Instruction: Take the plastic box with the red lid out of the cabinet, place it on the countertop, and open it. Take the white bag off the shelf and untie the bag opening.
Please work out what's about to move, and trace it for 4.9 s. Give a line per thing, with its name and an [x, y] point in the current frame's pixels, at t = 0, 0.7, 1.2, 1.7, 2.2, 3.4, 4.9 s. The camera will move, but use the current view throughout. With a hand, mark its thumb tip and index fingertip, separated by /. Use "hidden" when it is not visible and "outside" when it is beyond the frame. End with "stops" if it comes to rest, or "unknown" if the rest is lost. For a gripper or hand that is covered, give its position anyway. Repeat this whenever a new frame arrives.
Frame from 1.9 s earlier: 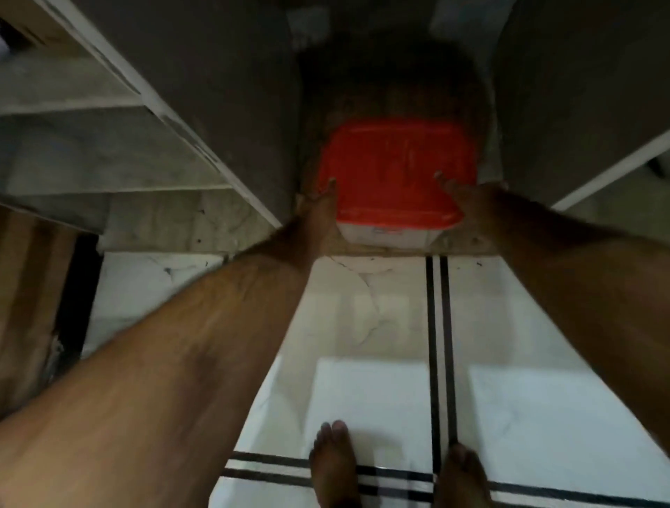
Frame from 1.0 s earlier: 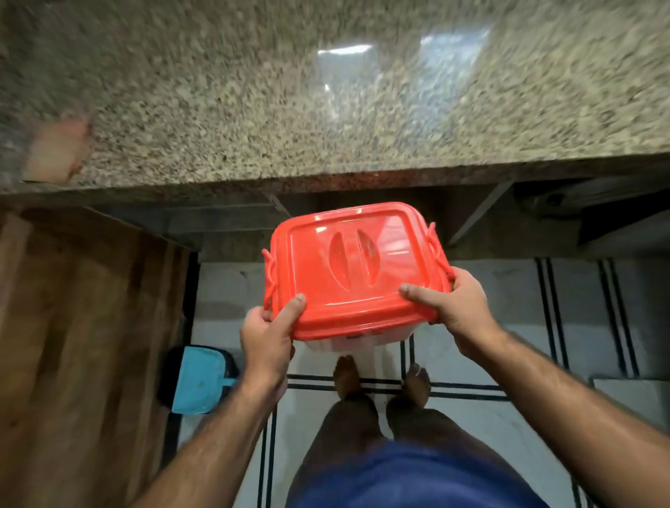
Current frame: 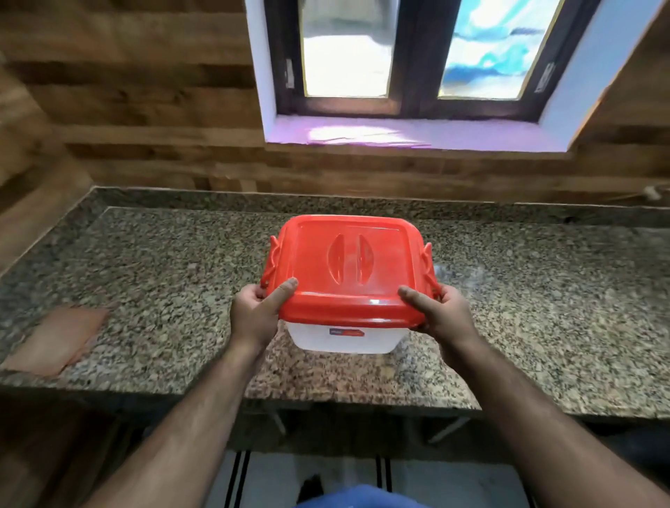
translucent plastic box: [348, 325] [345, 302] [346, 306] [341, 263] stops
red plastic lid: [351, 267] [346, 241] [349, 245] [341, 239] [331, 220] [462, 260] hidden
left hand: [293, 282]/[281, 293] [276, 234]/[272, 260] [270, 249]/[277, 271] [283, 234]/[283, 233] [271, 230]/[271, 240] [385, 299]/[369, 294] outside
right hand: [400, 291]/[415, 285] [419, 240]/[420, 273] [423, 269]/[406, 277] [386, 248]/[412, 257] [376, 218]/[407, 207] [445, 294]/[446, 294] [21, 14]/[30, 16]

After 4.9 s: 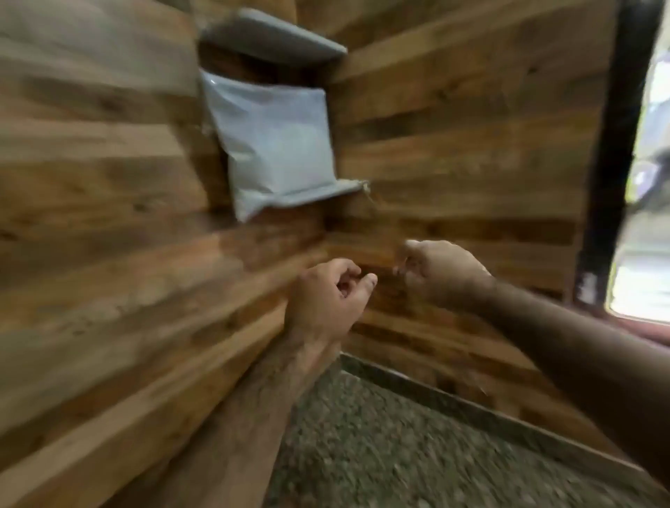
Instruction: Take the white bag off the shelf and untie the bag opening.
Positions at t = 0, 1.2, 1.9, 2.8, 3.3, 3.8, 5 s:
white zip bag: [274, 145] [263, 141] [425, 435] outside outside outside outside
left hand: [374, 275]/[363, 275] [249, 59]/[245, 65] [388, 348]/[375, 362] outside outside outside outside
right hand: [398, 270]/[400, 269] [308, 84]/[302, 89] [457, 314]/[448, 326] outside outside outside [483, 471]/[526, 491]

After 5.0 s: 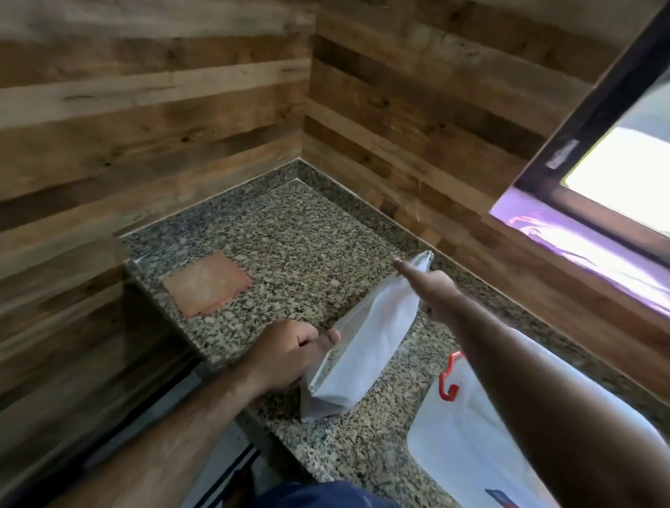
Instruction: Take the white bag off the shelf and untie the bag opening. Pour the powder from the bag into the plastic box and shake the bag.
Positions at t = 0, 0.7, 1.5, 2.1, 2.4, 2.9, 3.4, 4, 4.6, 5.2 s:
white zip bag: [364, 344] [361, 337] [359, 331] [360, 338] [357, 336] [413, 260] [542, 211] [570, 221] [583, 307] [626, 346]
left hand: [339, 333]/[303, 356] [342, 294]/[324, 301] [354, 299]/[334, 311] [357, 319]/[351, 328] [345, 295]/[327, 317] [362, 210]/[359, 243] [419, 132]/[408, 148] [447, 83]/[438, 102] [553, 118]/[565, 148] outside
right hand: [395, 260]/[419, 284] [360, 291]/[380, 320] [376, 309]/[378, 325] [374, 280]/[384, 308] [386, 279]/[388, 304] [439, 188]/[457, 231] [596, 50]/[636, 96] outside outside outside/[665, 383]

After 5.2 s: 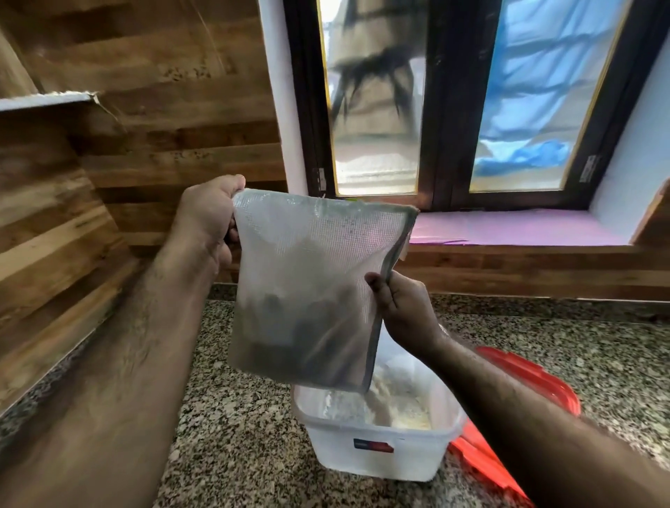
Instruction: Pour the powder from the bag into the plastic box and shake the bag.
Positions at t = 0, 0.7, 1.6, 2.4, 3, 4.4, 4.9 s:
white zip bag: [312, 288] [338, 306] [362, 329] [354, 322] [341, 333] [360, 333] [350, 339]
left hand: [245, 180]/[258, 198] [329, 185]/[321, 206] [383, 209]/[371, 235] [331, 232]/[325, 263] [234, 308]/[255, 326] [277, 242]/[274, 278] [278, 231]/[284, 273]
right hand: [373, 272]/[373, 292] [401, 313]/[400, 328] [409, 284]/[409, 273] [396, 282]/[401, 279] [393, 303]/[394, 296] [421, 281]/[427, 280] [352, 298]/[359, 302]

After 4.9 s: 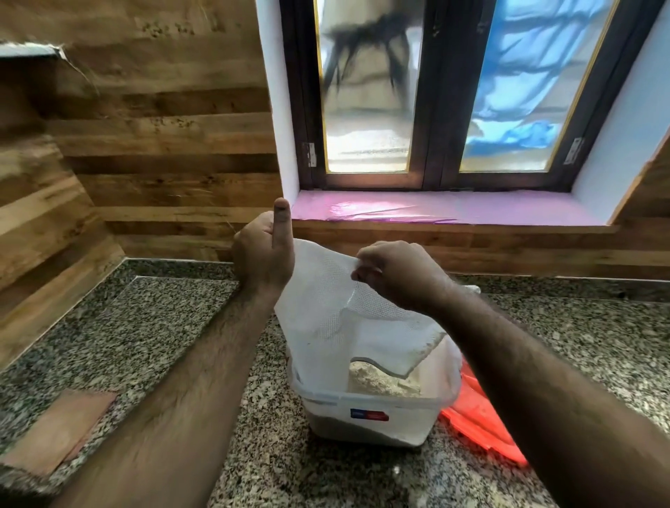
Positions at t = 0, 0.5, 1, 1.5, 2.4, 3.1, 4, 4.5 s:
white zip bag: [351, 312] [348, 315] [347, 311] [358, 324] [359, 315] [357, 291] [350, 305] [347, 297]
left hand: [280, 200]/[283, 247] [250, 245]/[254, 207] [243, 248]/[248, 221] [355, 263]/[324, 241] [336, 250]/[297, 255] [305, 219]/[271, 244] [388, 264]/[357, 245] [388, 240]/[352, 239]
right hand: [352, 271]/[358, 275] [360, 255]/[362, 264] [367, 257]/[371, 262] [360, 269]/[360, 273] [407, 268]/[409, 235] [452, 270]/[431, 288] [425, 319]/[417, 296] [390, 351]/[386, 338]

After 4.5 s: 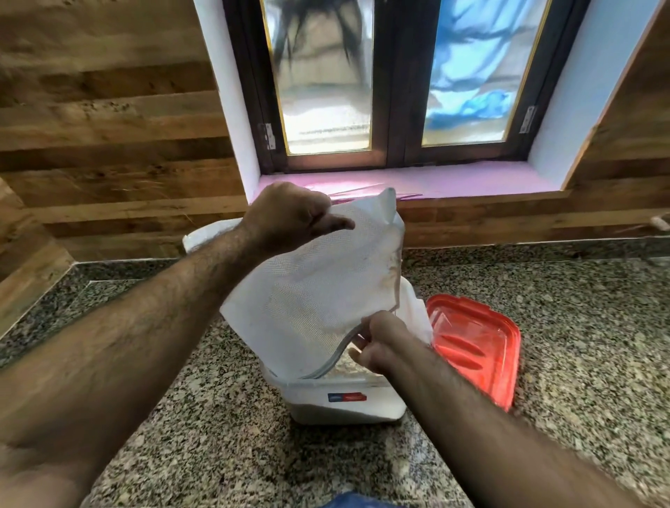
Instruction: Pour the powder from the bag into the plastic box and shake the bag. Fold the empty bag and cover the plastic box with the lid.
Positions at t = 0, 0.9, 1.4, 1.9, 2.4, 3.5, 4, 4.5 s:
white zip bag: [314, 283] [315, 280] [316, 283] [317, 283] [321, 282] [272, 235] [181, 237] [154, 330]
left hand: [350, 220]/[313, 222] [349, 209]/[313, 216] [355, 217]/[324, 218] [362, 223]/[329, 221] [365, 213]/[326, 216] [174, 180]/[189, 219] [82, 224]/[117, 236] [104, 327]/[107, 336]
right hand: [364, 332]/[359, 319] [390, 316]/[388, 312] [393, 301]/[420, 283] [419, 263]/[418, 259] [403, 255]/[403, 249] [339, 246]/[335, 246] [253, 226]/[251, 241] [206, 303]/[202, 315]

